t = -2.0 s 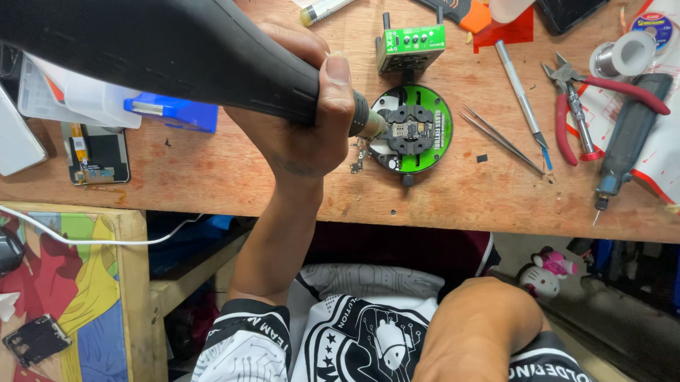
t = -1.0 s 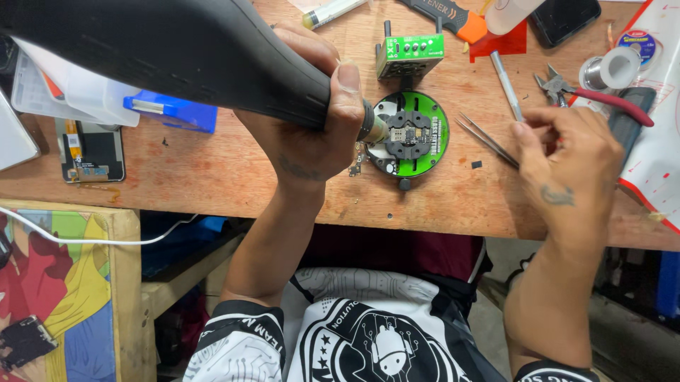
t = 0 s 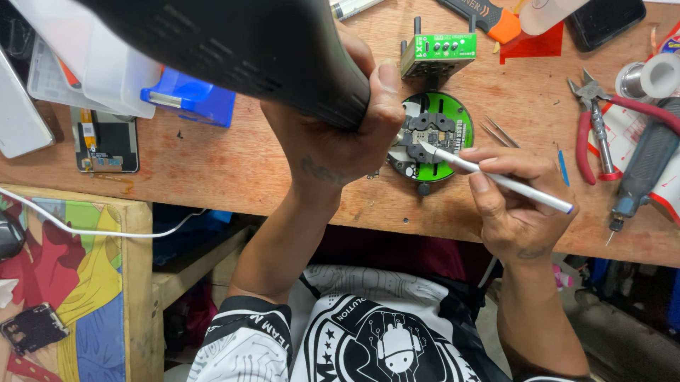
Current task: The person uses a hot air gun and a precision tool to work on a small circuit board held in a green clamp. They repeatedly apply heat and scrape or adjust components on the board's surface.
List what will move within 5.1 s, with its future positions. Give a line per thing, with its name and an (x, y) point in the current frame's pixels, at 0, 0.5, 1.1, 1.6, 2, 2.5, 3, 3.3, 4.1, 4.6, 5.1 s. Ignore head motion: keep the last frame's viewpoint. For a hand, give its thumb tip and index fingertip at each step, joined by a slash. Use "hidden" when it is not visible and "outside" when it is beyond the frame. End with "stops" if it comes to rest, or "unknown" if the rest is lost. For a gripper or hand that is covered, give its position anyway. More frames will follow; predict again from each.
black hot air gun: (255, 55) (232, 54) (224, 55) (201, 56) (202, 59) (209, 58) (209, 58) (212, 59) (224, 57) stops
silver precision knife: (497, 178) (488, 177) (491, 167) (564, 144) (553, 129) (493, 175) (491, 169) (491, 166) (500, 147) stops
left hand: (384, 69)/(369, 79) (374, 77)/(359, 70) (377, 82)/(353, 55) (354, 69)/(341, 78) (362, 72)/(346, 79) (368, 71)/(352, 76) (367, 76)/(356, 84) (368, 80)/(357, 80) (373, 78)/(356, 69) (370, 74)/(358, 77) (372, 73)/(354, 73)
right hand: (479, 170)/(492, 164) (463, 173)/(476, 170) (469, 163)/(482, 154) (535, 136)/(545, 130) (531, 133)/(547, 118) (484, 172)/(497, 169) (479, 167)/(491, 163) (476, 164)/(484, 162) (483, 150)/(499, 148) (489, 143)/(499, 136) (490, 144)/(500, 138)

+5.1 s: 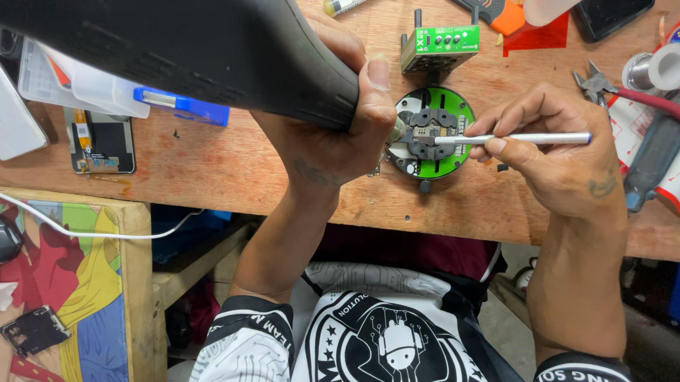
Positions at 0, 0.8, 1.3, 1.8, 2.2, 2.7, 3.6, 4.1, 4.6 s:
black hot air gun: (218, 55) (219, 55) (220, 57) (226, 56) stops
right hand: (493, 139)/(503, 133) (486, 147)/(499, 142) (484, 147)/(496, 147) (484, 144)/(496, 140) (488, 141)/(501, 136) (487, 143)/(501, 141) (494, 139)/(505, 137) (493, 144)/(504, 140) (485, 144)/(496, 139)

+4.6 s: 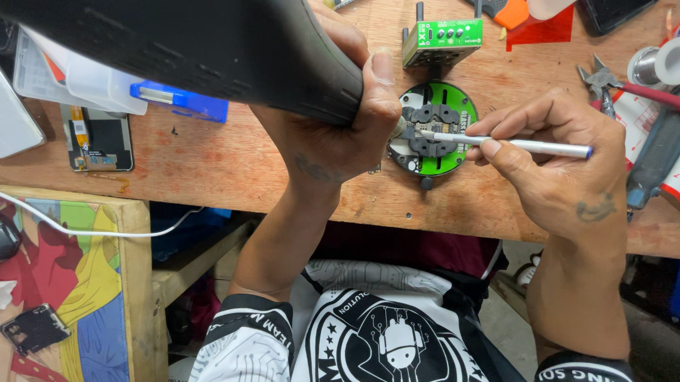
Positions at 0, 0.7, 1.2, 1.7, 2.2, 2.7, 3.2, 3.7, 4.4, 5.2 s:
black hot air gun: (225, 51) (226, 52) (226, 51) (227, 51) (227, 52) (241, 51) (268, 52) (262, 52) (260, 51) (245, 52)
silver precision knife: (506, 143) (510, 131) (511, 128) (509, 126) (509, 146) (508, 141) (511, 133) (512, 130) (512, 135) (476, 183)
left hand: (379, 57)/(359, 64) (382, 57)/(360, 65) (380, 58)/(360, 66) (379, 58)/(360, 69) (383, 57)/(359, 65) (387, 58)/(369, 71) (405, 58)/(387, 78) (399, 59)/(385, 77) (398, 59)/(381, 78) (385, 50)/(361, 69)
right hand: (487, 140)/(498, 136) (492, 132)/(505, 123) (493, 130)/(509, 125) (497, 127)/(509, 119) (490, 146)/(503, 144) (487, 140)/(499, 134) (492, 130)/(521, 117) (499, 128)/(522, 125) (500, 135)/(525, 127) (466, 192)/(477, 182)

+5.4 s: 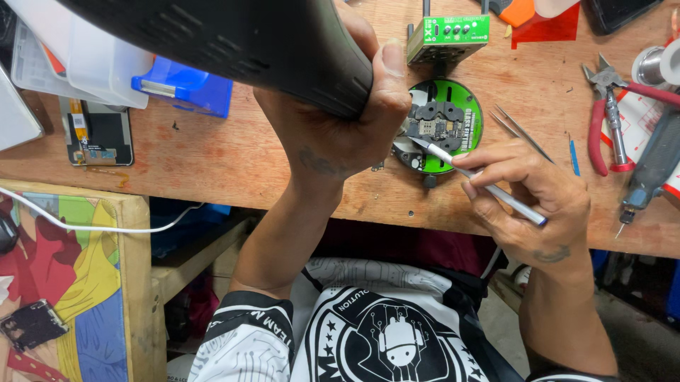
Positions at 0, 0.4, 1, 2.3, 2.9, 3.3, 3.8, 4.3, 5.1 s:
black hot air gun: (250, 45) (257, 47) (251, 44) (250, 46) (249, 45) (248, 44) (247, 45) (239, 44) (227, 44)
silver precision knife: (478, 180) (476, 183) (455, 192) (432, 199) (431, 197) (429, 197) (429, 196) (424, 195) (422, 193)
left hand: (391, 50)/(368, 68) (393, 51)/(373, 68) (390, 49)/(366, 67) (392, 51)/(363, 58) (393, 52)/(367, 56) (392, 51)/(363, 55) stops
right hand: (469, 191)/(477, 178) (467, 191)/(473, 179) (445, 198)/(455, 192) (422, 203)/(423, 190) (422, 205)/(425, 190) (418, 205)/(424, 190) (418, 205)/(423, 188) (418, 215)/(417, 188) (414, 213)/(415, 188)

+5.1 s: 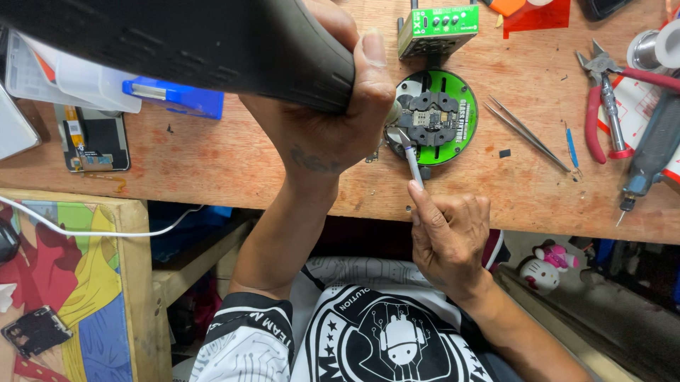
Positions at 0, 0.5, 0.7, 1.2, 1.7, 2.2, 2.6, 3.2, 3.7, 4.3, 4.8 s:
black hot air gun: (215, 45) (213, 45) (214, 44) (213, 45) (212, 47) (212, 46) (210, 48) (208, 48) (206, 49) stops
right hand: (413, 209)/(413, 183) (413, 207)/(413, 183) (415, 208)/(418, 182) (414, 207)/(415, 182) (412, 207)/(417, 182) (412, 207)/(417, 182) (412, 209)/(419, 183) (410, 207)/(417, 183) (403, 212)/(413, 186) (410, 228)/(409, 185) (417, 222)/(409, 182)

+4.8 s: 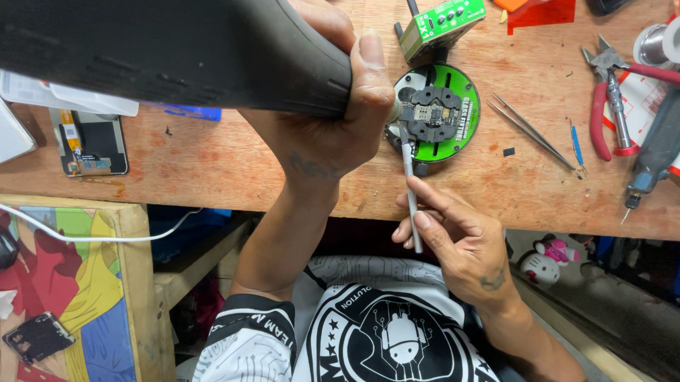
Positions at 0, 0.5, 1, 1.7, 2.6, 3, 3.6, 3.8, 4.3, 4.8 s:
black hot air gun: (200, 53) (202, 53) (203, 54) (202, 51) (203, 54) (202, 55) (190, 53) (187, 51) (201, 53) (214, 57)
silver precision knife: (410, 188) (405, 188) (406, 188) (403, 188) (399, 188) (415, 187) (497, 120) (480, 131) (495, 147) (439, 202)
round green clamp with circuit board: (431, 114) (431, 114) (431, 114) (431, 114) (431, 114) (431, 114) (431, 114) (433, 113) (440, 126) (442, 126)
left hand: (371, 39)/(341, 47) (374, 41)/(343, 45) (373, 41)/(345, 47) (375, 37)/(345, 42) (374, 40)/(342, 44) (373, 44)/(344, 46) (350, 38)/(321, 41) (342, 38)/(324, 43) (367, 52)/(349, 58) (386, 65)/(365, 69)
right hand: (419, 220)/(411, 180) (414, 222)/(406, 182) (414, 222)/(407, 181) (407, 224)/(403, 185) (400, 223)/(403, 197) (410, 221)/(412, 200) (426, 171)/(514, 85) (397, 165)/(509, 60) (437, 177)/(521, 88) (451, 210)/(457, 189)

